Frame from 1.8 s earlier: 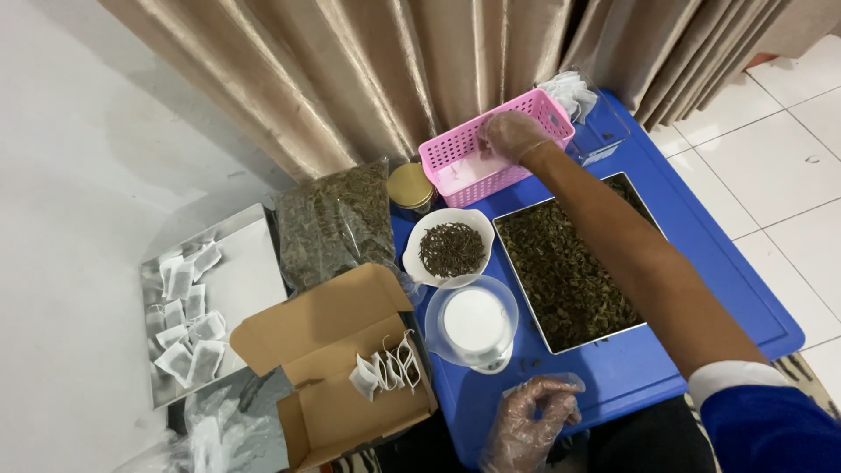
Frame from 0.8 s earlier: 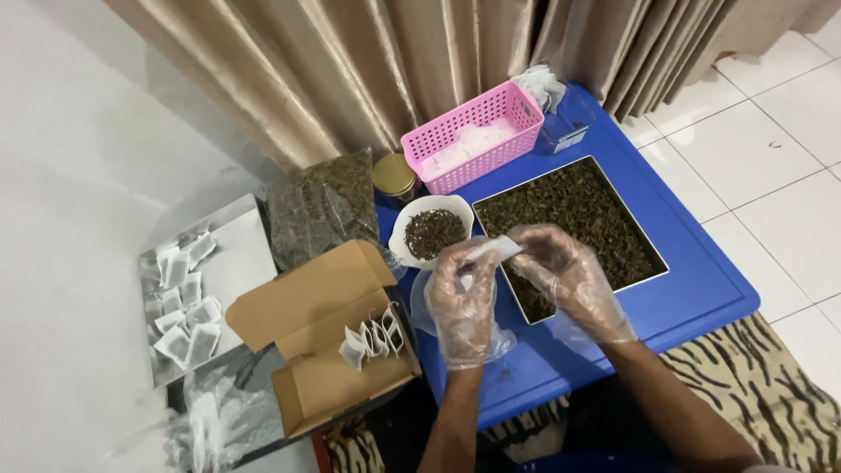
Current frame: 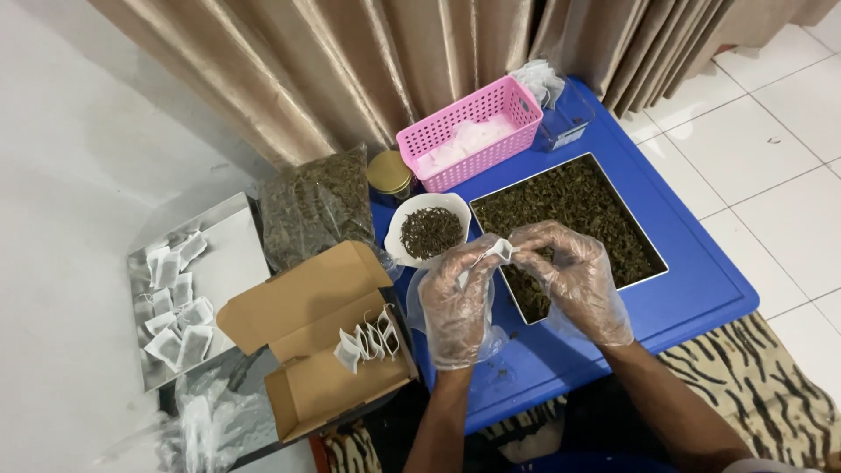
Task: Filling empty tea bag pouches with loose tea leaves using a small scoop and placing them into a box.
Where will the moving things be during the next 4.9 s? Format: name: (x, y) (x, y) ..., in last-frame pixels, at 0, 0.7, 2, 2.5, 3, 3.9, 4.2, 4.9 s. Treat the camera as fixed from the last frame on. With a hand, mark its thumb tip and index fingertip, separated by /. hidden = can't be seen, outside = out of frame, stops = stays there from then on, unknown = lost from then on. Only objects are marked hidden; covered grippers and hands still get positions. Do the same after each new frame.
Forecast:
white tea bag pouch with string: (499, 251) (497, 254) (517, 269) (516, 271) (514, 268) (515, 269) (513, 269) (505, 265)
left hand: (513, 256)/(503, 249) (499, 257)/(489, 253) (523, 282)/(515, 253) (510, 273)/(504, 267) (509, 270)/(504, 268) (518, 278)/(510, 263) (513, 280)/(507, 257) (501, 261)/(489, 253)
right hand: (508, 256)/(510, 252) (510, 259)/(502, 245) (520, 262)/(507, 266) (523, 265)/(509, 264) (514, 281)/(510, 254) (547, 256)/(524, 261) (543, 249)/(520, 257) (525, 277)/(517, 272)

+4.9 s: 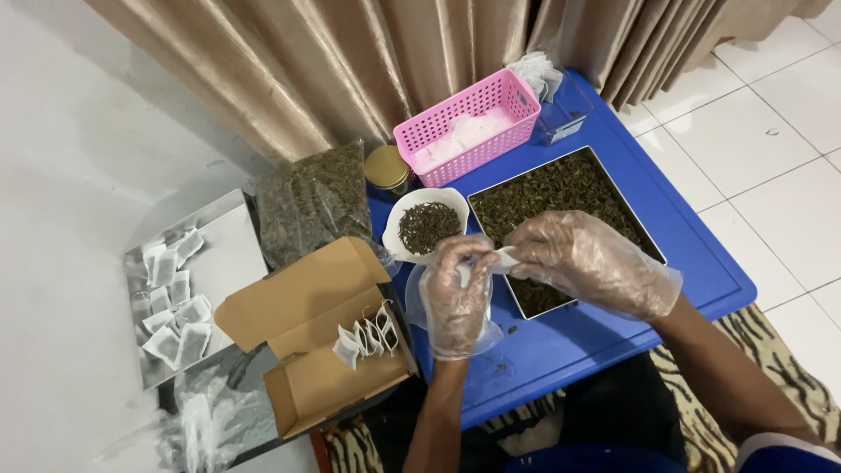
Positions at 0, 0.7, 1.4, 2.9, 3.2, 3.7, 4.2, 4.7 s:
white tea bag pouch with string: (502, 260) (505, 250) (509, 255) (489, 268) (486, 269) (500, 255) stops
left hand: (498, 256)/(486, 248) (504, 268)/(490, 249) (511, 265)/(502, 256) (481, 276)/(475, 274) (476, 276)/(470, 275) (494, 260)/(488, 258) (500, 254)/(495, 255) (505, 257)/(500, 258)
right hand: (522, 272)/(514, 267) (534, 263)/(523, 257) (528, 263)/(522, 252) (532, 246)/(535, 227) (538, 230)/(534, 223) (551, 229)/(550, 217) (526, 242)/(524, 222) (513, 253)/(512, 246)

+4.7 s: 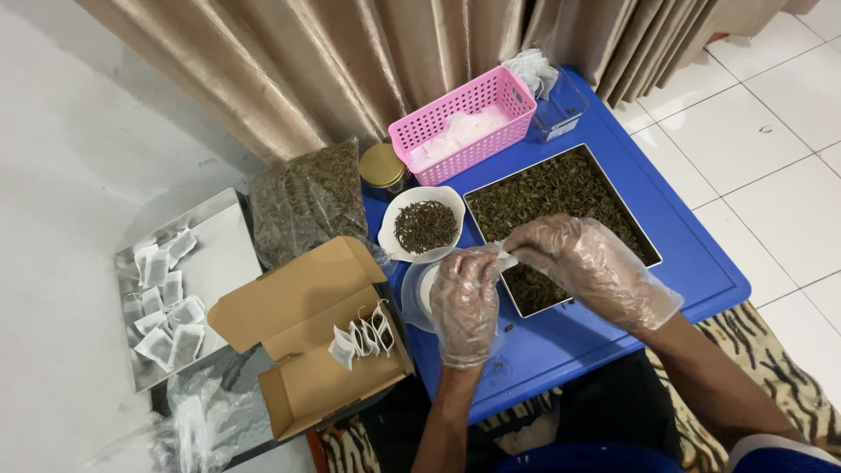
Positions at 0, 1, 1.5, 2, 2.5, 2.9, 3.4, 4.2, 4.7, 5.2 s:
left hand: (503, 256)/(497, 257) (480, 263)/(475, 263) (483, 262)/(477, 261) (498, 261)/(491, 262) (497, 262)/(496, 262) (501, 269)/(498, 266) (498, 268)/(492, 250) (499, 262)/(492, 258) (506, 261)/(497, 254) (499, 263)/(489, 255)
right hand: (510, 252)/(510, 246) (536, 238)/(538, 226) (534, 223)/(535, 217) (514, 246)/(519, 237) (501, 266)/(514, 255) (502, 276)/(496, 266) (512, 268)/(513, 262) (515, 272)/(515, 262) (523, 264)/(529, 263) (523, 258)/(528, 239)

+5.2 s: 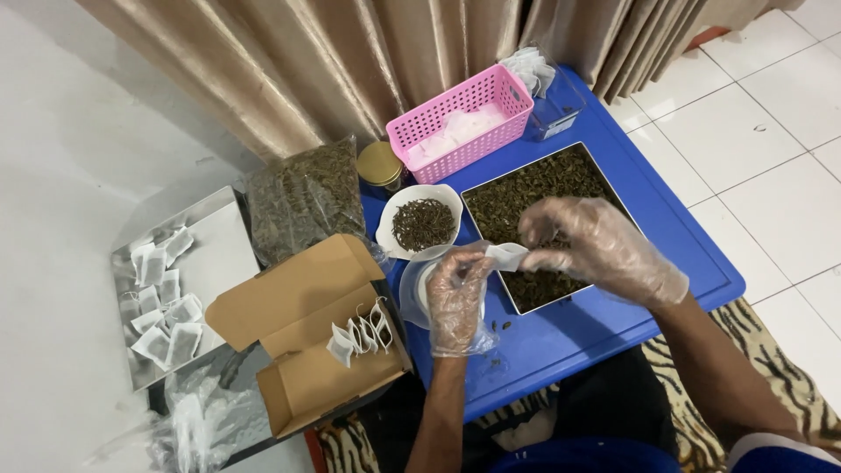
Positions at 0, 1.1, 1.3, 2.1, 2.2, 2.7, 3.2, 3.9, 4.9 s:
left hand: (495, 260)/(485, 252) (493, 267)/(482, 262) (492, 265)/(482, 261) (498, 249)/(489, 246) (500, 248)/(491, 245) (504, 250)/(495, 248) (501, 249)/(493, 246) (481, 250)/(474, 247) (491, 249)/(483, 247)
right hand: (519, 255)/(524, 236) (521, 238)/(520, 222) (519, 232)/(516, 227) (533, 221)/(533, 212) (530, 230)/(530, 220) (515, 235)/(517, 227) (520, 247)/(520, 241) (526, 228)/(516, 218) (534, 218)/(528, 210)

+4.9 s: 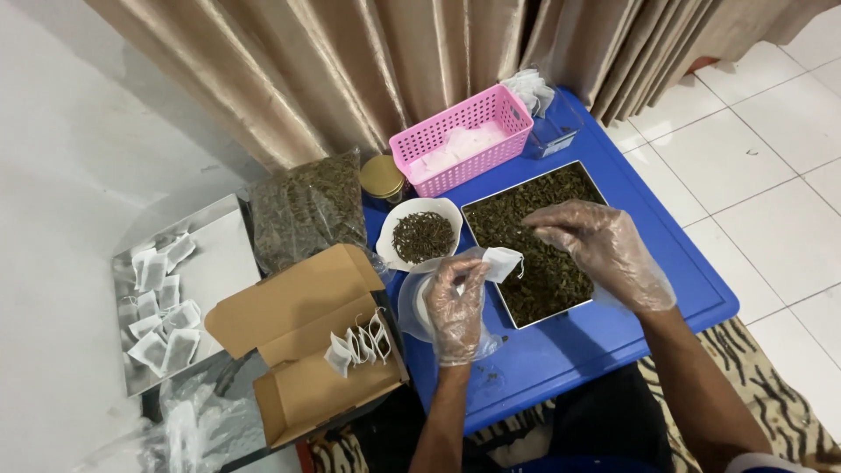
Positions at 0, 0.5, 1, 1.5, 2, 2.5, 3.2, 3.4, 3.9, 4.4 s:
right hand: (531, 234)/(526, 227) (517, 261)/(515, 253) (518, 257)/(522, 252) (517, 246)/(521, 244) (519, 253)/(519, 261) (509, 265)/(526, 274) (508, 268)/(510, 262) (516, 263)/(518, 253) (509, 272)/(510, 265) (505, 263)/(514, 266)

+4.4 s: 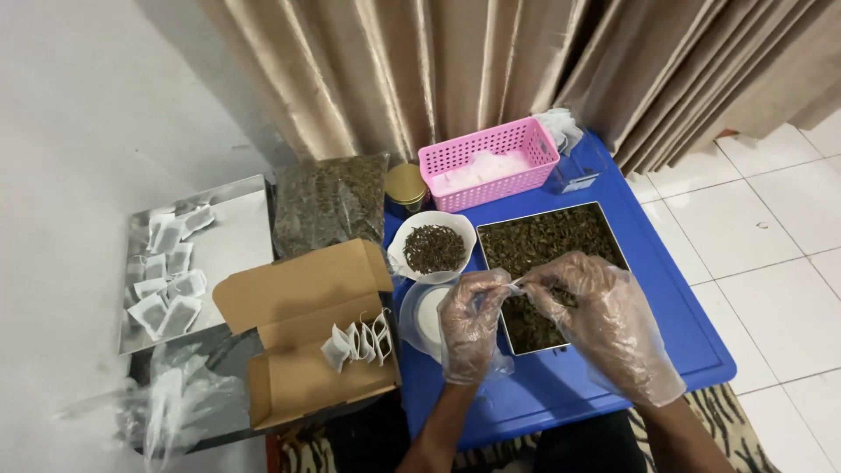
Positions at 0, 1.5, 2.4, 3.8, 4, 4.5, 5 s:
white tea bag pouch with string: (514, 286) (507, 297) (484, 304) (493, 322) (485, 322) (488, 317) (470, 316)
left hand: (513, 287)/(507, 280) (503, 294)/(498, 287) (476, 302)/(471, 288) (482, 319)/(478, 314) (473, 322)/(470, 311) (472, 320)/(470, 312) (459, 313)/(449, 306)
right hand: (524, 280)/(531, 285) (516, 296)/(523, 287) (495, 313)/(499, 295) (502, 333)/(506, 314) (500, 336)/(504, 313) (503, 324)/(509, 308) (534, 278)/(531, 264)

